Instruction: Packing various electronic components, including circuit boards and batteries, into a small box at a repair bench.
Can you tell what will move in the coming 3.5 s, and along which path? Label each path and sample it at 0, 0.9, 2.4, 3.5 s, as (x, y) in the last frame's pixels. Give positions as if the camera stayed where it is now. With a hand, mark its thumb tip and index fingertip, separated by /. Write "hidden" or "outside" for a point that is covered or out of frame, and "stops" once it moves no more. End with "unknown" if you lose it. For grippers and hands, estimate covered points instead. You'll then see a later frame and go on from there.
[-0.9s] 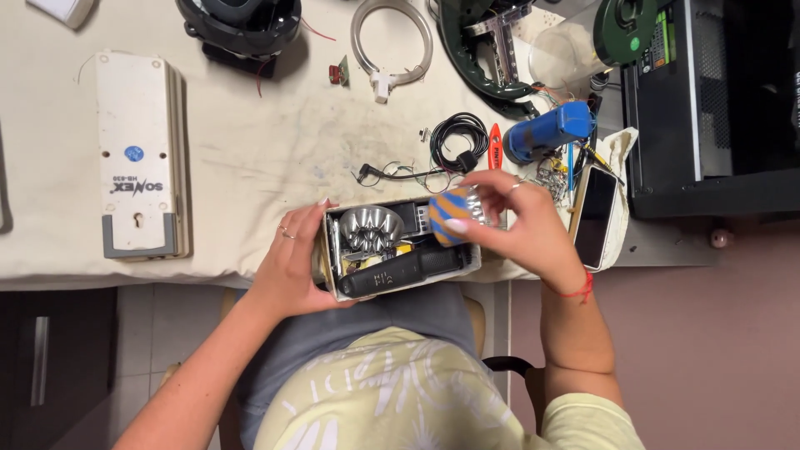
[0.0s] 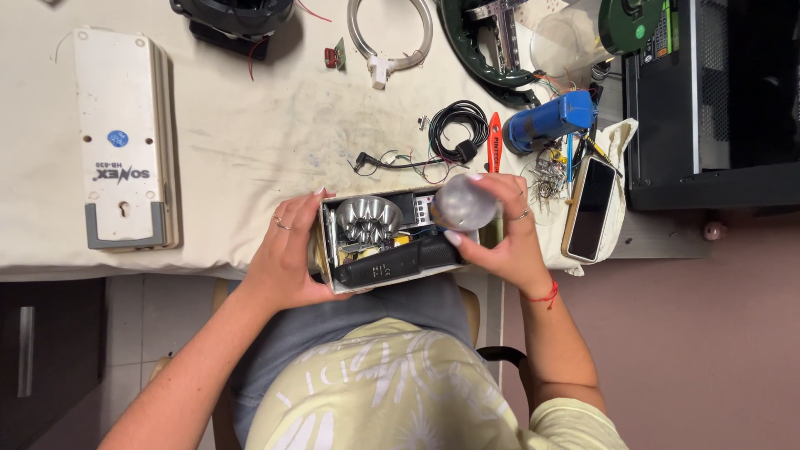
light bulb with blue and orange stripes: (464, 205) (470, 212) (447, 212) (446, 213)
left hand: (365, 283)/(324, 191) (364, 282)/(323, 191) (365, 284)/(325, 195) (377, 296)/(318, 187)
right hand: (449, 235)/(476, 176) (448, 242)/(489, 183) (444, 246)/(436, 188) (484, 273)/(539, 234)

